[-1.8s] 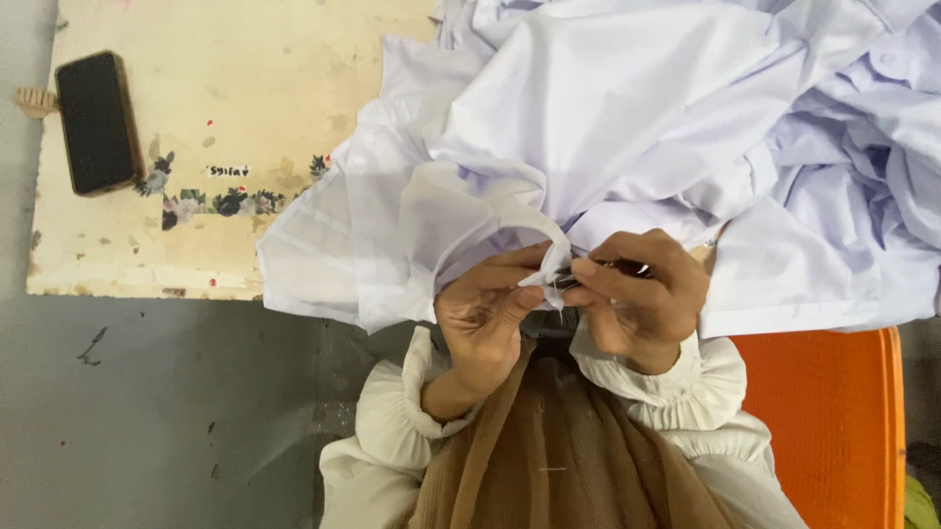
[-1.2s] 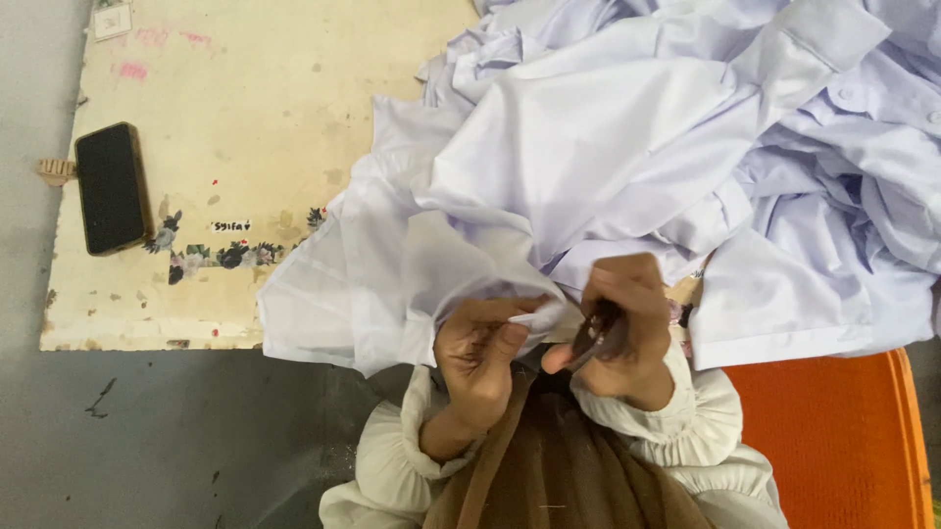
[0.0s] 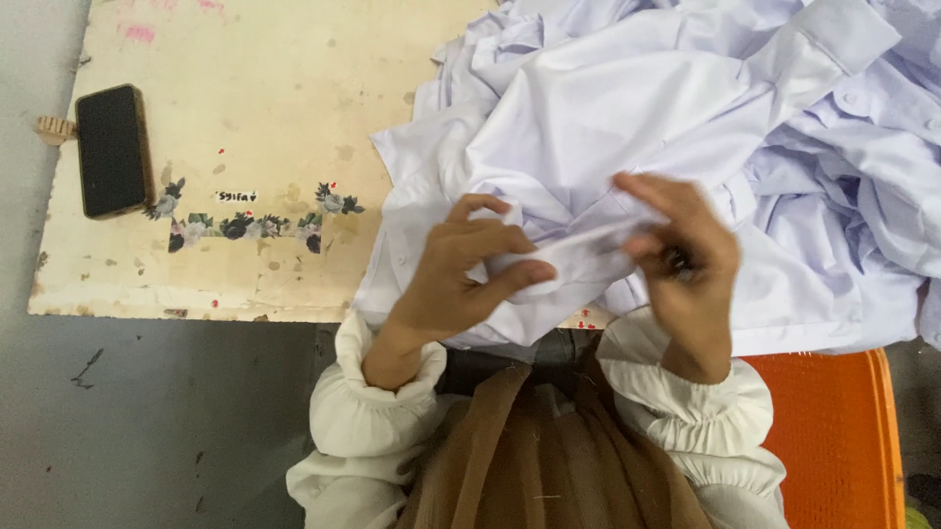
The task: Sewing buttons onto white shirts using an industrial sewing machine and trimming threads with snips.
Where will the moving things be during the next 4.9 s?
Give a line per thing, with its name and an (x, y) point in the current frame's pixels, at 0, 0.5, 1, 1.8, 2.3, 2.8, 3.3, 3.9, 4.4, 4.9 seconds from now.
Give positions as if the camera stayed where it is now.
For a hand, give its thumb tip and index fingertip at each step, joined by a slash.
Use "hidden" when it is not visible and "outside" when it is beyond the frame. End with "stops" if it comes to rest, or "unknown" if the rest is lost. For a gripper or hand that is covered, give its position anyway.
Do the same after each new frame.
dark metal thread snips: (678, 262) (712, 253) (674, 297) (633, 344) (621, 337) (642, 345) (625, 343) (669, 259) (675, 327) (649, 283)
left hand: (551, 273)/(533, 260) (525, 278)/(511, 267) (569, 290)/(542, 271) (562, 307)/(576, 298) (564, 281)/(566, 294) (520, 255)/(526, 259) (562, 304)/(576, 273) (538, 310)/(544, 294) (520, 235)/(525, 239) (553, 256)/(547, 263)
right hand: (623, 218)/(623, 189) (658, 236)/(657, 236) (621, 296)/(604, 269) (573, 292)/(580, 281) (590, 297)/(584, 285) (614, 294)/(603, 296) (576, 317)/(579, 296) (622, 241)/(619, 247) (654, 312)/(625, 305) (598, 275)/(604, 218)

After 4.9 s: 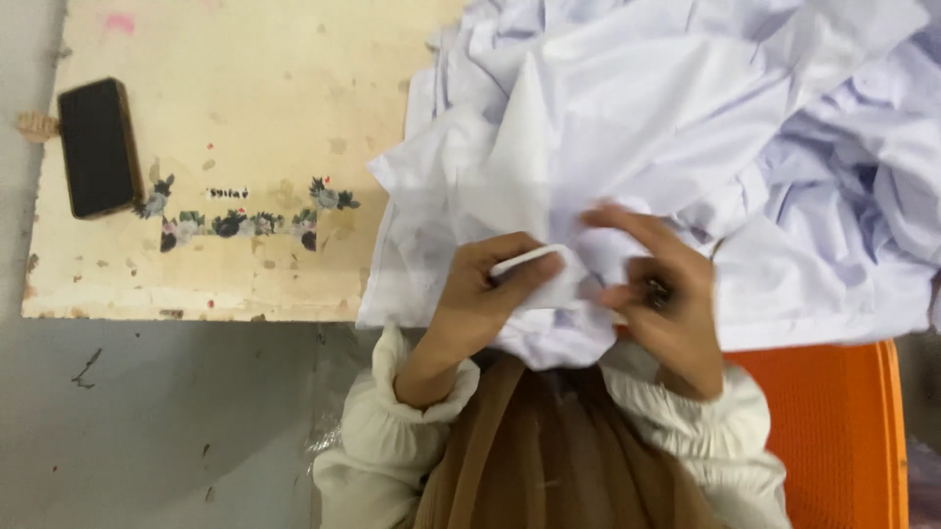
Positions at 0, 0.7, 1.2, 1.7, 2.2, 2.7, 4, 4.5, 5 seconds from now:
white button-up shirt: (588, 154) (603, 158) (605, 166) (595, 156) (601, 158) (599, 153) (586, 155) (600, 163) (595, 160)
dark metal thread snips: (656, 292) (656, 293) (643, 241) (657, 339) (656, 345) (608, 327) (650, 321) (652, 315) (615, 294)
left hand: (555, 265)/(549, 271) (560, 310)/(547, 306) (528, 339)/(536, 338) (571, 339)/(554, 356) (583, 334)/(581, 305) (558, 314)/(562, 310) (481, 270)/(476, 244) (567, 317)/(575, 300) (554, 292)/(585, 259)
right hand: (603, 284)/(608, 223) (596, 284)/(595, 268) (585, 218)/(592, 231) (589, 327)/(596, 287) (590, 327)/(584, 317) (595, 334)/(610, 311) (601, 303)/(598, 308) (598, 274)/(594, 295) (592, 284)/(584, 275)

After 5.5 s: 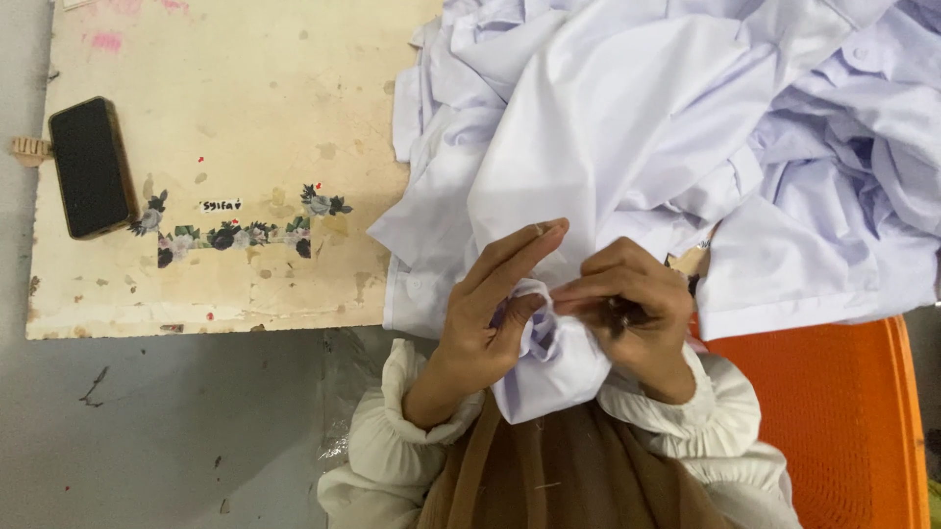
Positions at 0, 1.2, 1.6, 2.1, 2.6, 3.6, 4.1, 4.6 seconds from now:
dark metal thread snips: (620, 313) (619, 288) (654, 279) (625, 286) (596, 294) (607, 325) (571, 311) (615, 321)
left hand: (540, 285)/(552, 234) (553, 287)/(539, 287) (538, 300)/(537, 291) (548, 290)/(545, 293) (539, 306)/(538, 305) (527, 301)/(529, 304) (526, 302)/(529, 304) (539, 303)/(541, 307)
right hand: (563, 324)/(579, 301) (557, 272)/(552, 280) (593, 273)/(589, 298) (566, 276)/(567, 295) (585, 304)/(596, 275) (594, 329)/(591, 318) (565, 316)/(561, 298) (558, 322)/(567, 296)

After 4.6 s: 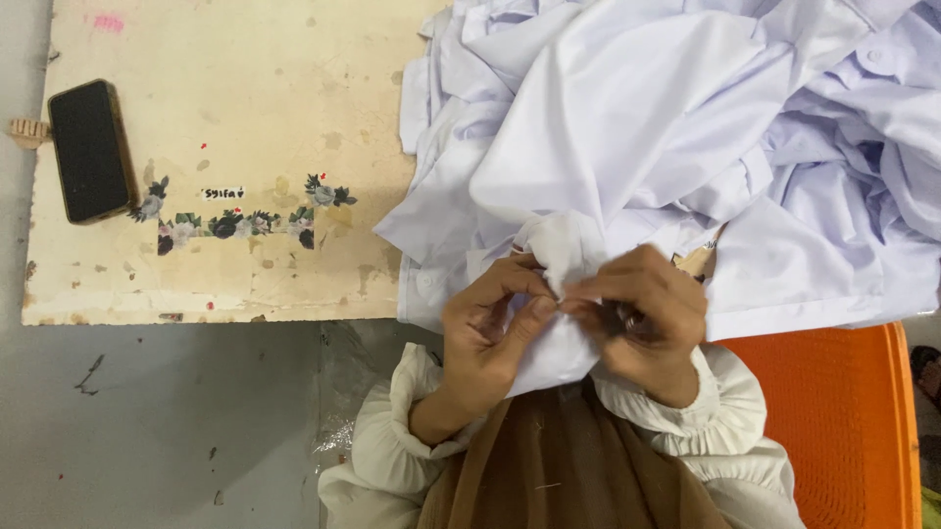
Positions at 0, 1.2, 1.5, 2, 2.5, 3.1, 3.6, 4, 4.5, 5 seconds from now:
white button-up shirt: (585, 140) (582, 138) (584, 138) (594, 150) (616, 160) (609, 188) (598, 192) (603, 184) (607, 174) (600, 187)
dark metal thread snips: (626, 316) (599, 313) (612, 307) (696, 245) (783, 234) (739, 198) (668, 384) (682, 340) (637, 347) (635, 451)
left hand: (549, 297)/(551, 301) (543, 293)/(545, 293) (536, 292)/(540, 295) (537, 314)/(522, 297) (463, 259)/(466, 222) (437, 183)/(446, 207) (546, 355)/(534, 351) (595, 320)/(574, 291) (520, 268)/(517, 251) (550, 287)/(562, 284)
right hand: (568, 316)/(578, 290) (578, 312)/(579, 312) (624, 316)/(630, 316) (626, 237)/(629, 213) (720, 218)/(702, 183) (702, 193)/(702, 173) (635, 313)/(624, 332) (632, 275)/(639, 309) (578, 334)/(577, 322) (598, 445)/(572, 420)

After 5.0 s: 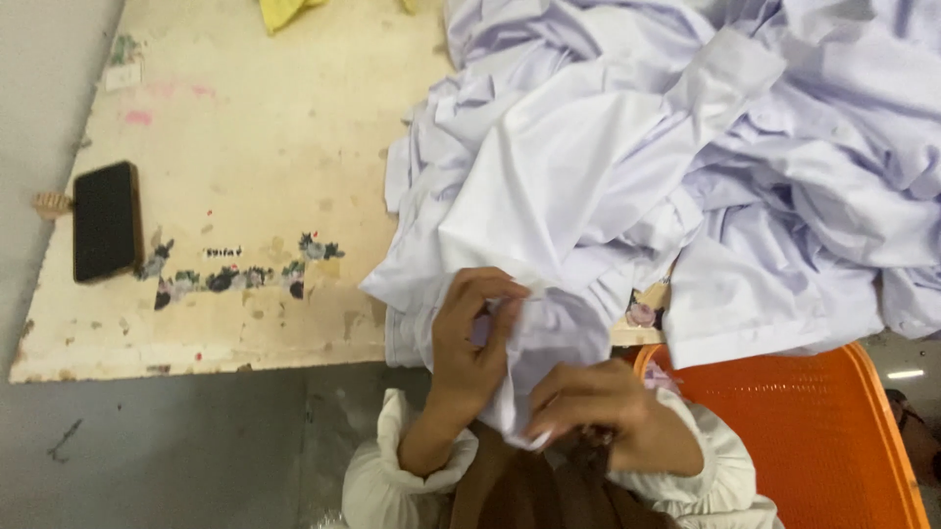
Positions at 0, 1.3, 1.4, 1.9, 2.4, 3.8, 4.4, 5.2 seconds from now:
white button-up shirt: (544, 209) (525, 204) (525, 205) (528, 203) (480, 199) (508, 170) (502, 239) (346, 231)
dark metal thread snips: (595, 438) (608, 359) (607, 365) (601, 388) (762, 268) hidden (769, 309) (645, 266)
left hand: (512, 297)/(523, 295) (546, 354)/(536, 348) (549, 353)/(531, 340) (538, 381)/(530, 379) (324, 275)/(259, 252) (143, 243)/(165, 224) (572, 245)/(592, 196) (330, 323)/(266, 277)
right hand: (560, 431)/(540, 417) (551, 337)/(559, 347) (552, 340)/(560, 346) (552, 371)/(555, 385) (721, 222)/(736, 205) (870, 304)/(847, 269) (724, 298)/(721, 276) (598, 262)/(587, 243)

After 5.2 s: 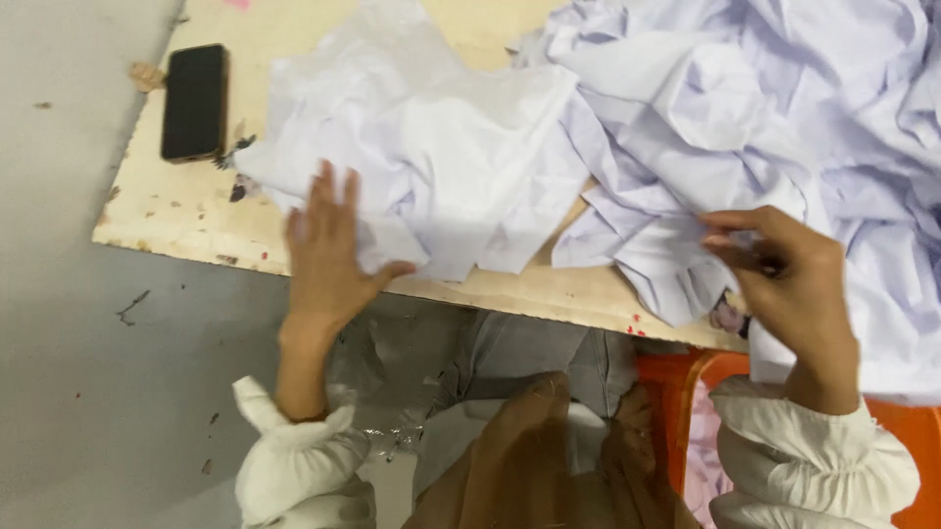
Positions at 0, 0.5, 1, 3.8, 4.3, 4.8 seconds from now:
white button-up shirt: (434, 154) (404, 154) (600, 212) outside (609, 211) (619, 220)
dark metal thread snips: (767, 260) (558, 69) hidden hidden (861, 396) (700, 277)
left hand: (399, 248)/(346, 186) (368, 298)/(339, 252) (417, 319)/(399, 295) unknown
right hand: (708, 245)/(703, 220) (538, 84)/(562, 85) (872, 282)/(879, 285) outside (805, 377)/(795, 337) (709, 269)/(691, 228)

